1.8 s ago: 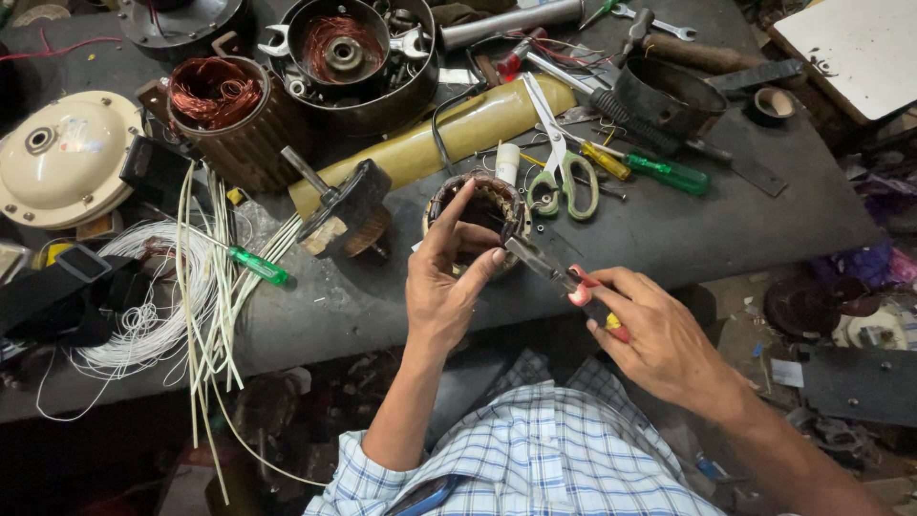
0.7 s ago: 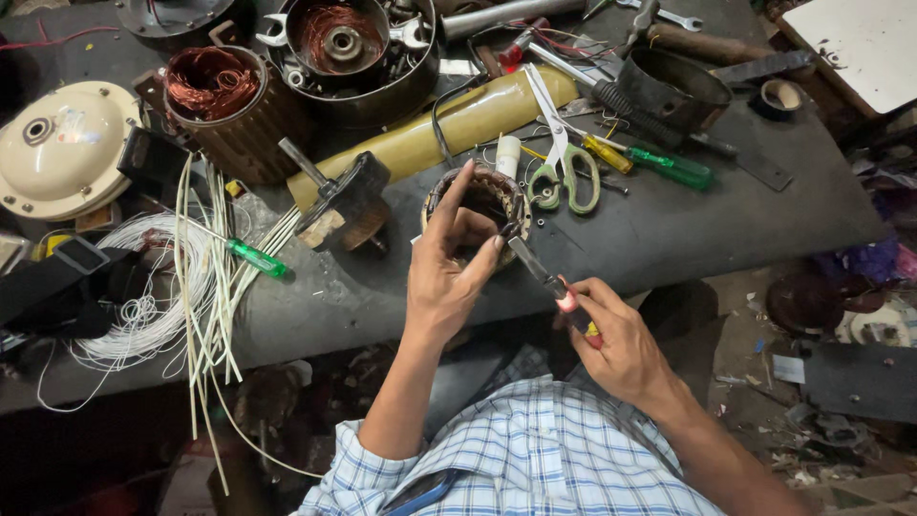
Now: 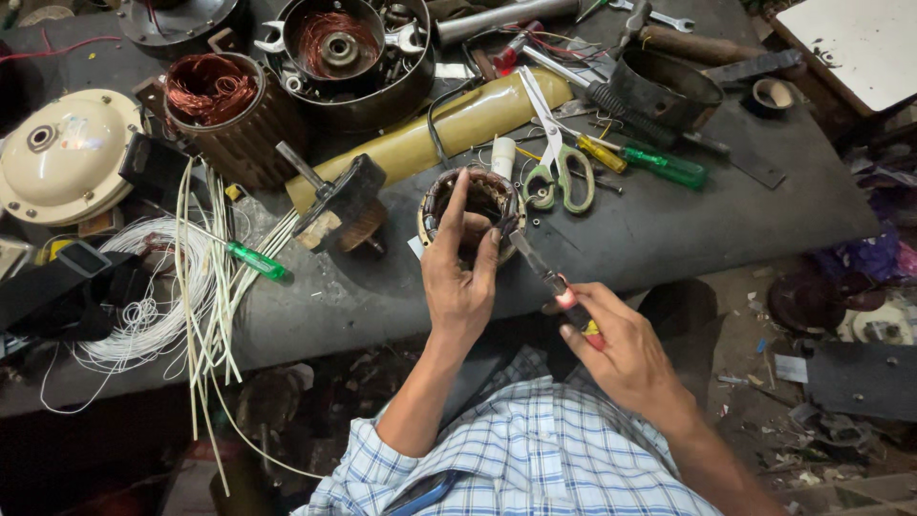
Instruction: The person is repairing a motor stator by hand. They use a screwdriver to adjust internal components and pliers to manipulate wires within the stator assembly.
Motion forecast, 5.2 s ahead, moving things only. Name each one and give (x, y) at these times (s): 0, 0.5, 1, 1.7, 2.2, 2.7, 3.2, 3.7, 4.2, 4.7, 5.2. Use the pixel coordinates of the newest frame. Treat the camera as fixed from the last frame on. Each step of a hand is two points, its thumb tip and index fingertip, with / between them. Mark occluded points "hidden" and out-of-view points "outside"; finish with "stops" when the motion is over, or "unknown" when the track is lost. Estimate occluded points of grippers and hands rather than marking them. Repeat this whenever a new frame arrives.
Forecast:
red-handled pliers: (560, 288) (571, 272) (566, 286) (570, 285) (614, 212) (594, 184) (594, 184) (594, 184) (594, 184) (594, 184) (597, 195)
left hand: (494, 237)/(462, 174) (500, 237)/(462, 176) (502, 231)/(444, 170) (501, 232)/(445, 169) (464, 242)/(440, 168) (466, 264)/(453, 191) (484, 274)/(462, 201) (483, 274)/(462, 201) (462, 265)/(430, 195) (498, 279)/(483, 223) (490, 281)/(471, 238)
right hand: (564, 327)/(560, 296) (582, 319)/(583, 282) (575, 327)/(562, 311) (572, 327)/(571, 293) (626, 259)/(637, 224) (554, 246)/(552, 193) (524, 277)/(532, 259) (506, 275)/(510, 257) (509, 272)/(513, 254) (522, 275)/(523, 255) (612, 256)/(633, 210)

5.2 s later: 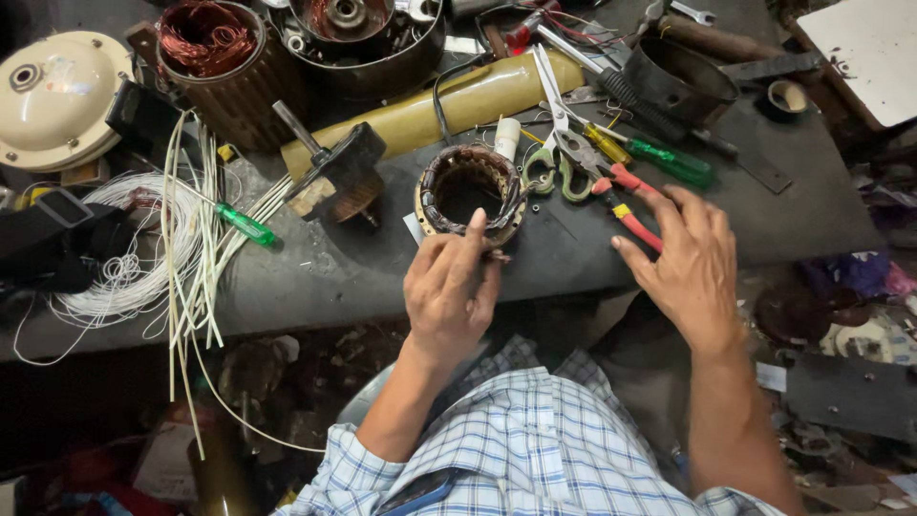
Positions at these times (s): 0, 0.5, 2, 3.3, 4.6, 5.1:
red-handled pliers: (608, 178) (618, 175) (562, 247) (558, 257) (558, 267) (557, 267)
small round motor stator with windings: (468, 196) (481, 203) (478, 206) (462, 200) (445, 194) (444, 193)
left hand: (491, 256)/(476, 207) (462, 254)/(409, 201) (500, 222)/(501, 142) (478, 248)/(441, 169) (474, 238)/(434, 162) (473, 240)/(429, 159)
right hand: (616, 243)/(643, 196) (645, 217)/(660, 207) (609, 284)/(569, 256) (591, 301)/(559, 261) (582, 320)/(570, 272) (592, 318)/(563, 263)

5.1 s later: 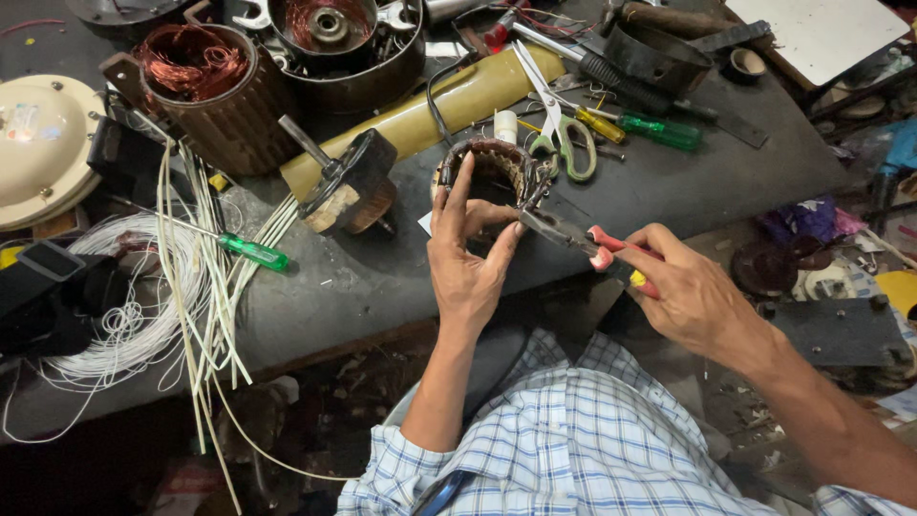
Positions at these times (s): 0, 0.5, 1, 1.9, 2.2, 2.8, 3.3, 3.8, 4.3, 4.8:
red-handled pliers: (595, 247) (602, 241) (609, 230) (612, 227) (609, 232) (600, 240) (594, 249) stops
left hand: (520, 230)/(471, 156) (520, 229)/(472, 157) (522, 230)/(474, 155) (524, 232)/(475, 156) (523, 232)/(476, 155) (522, 232)/(476, 155) (522, 232)/(476, 153) (522, 234)/(490, 159) (520, 235)/(484, 159) (519, 233)/(475, 158)
right hand: (635, 289)/(598, 242) (635, 285)/(609, 242) (640, 277)/(619, 231) (643, 269)/(627, 233) (638, 270)/(617, 238) (638, 287)/(605, 252) (641, 294)/(601, 252) (624, 293)/(606, 257) stops

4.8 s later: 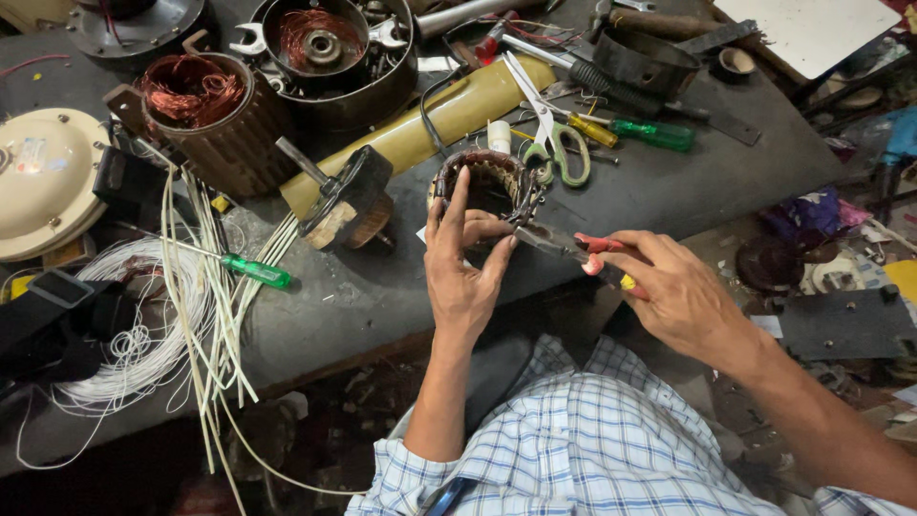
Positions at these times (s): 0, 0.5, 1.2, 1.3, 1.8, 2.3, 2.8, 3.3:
red-handled pliers: (585, 252) (585, 252) (590, 249) (593, 243) (601, 236) (607, 233) (629, 171) (611, 154)
right hand: (628, 294)/(594, 258) (627, 294)/(594, 259) (613, 292)/(591, 251) (611, 285)/(599, 242) (636, 279)/(612, 242) (638, 276)/(622, 251) (642, 211)/(648, 179) (543, 229)/(525, 215)

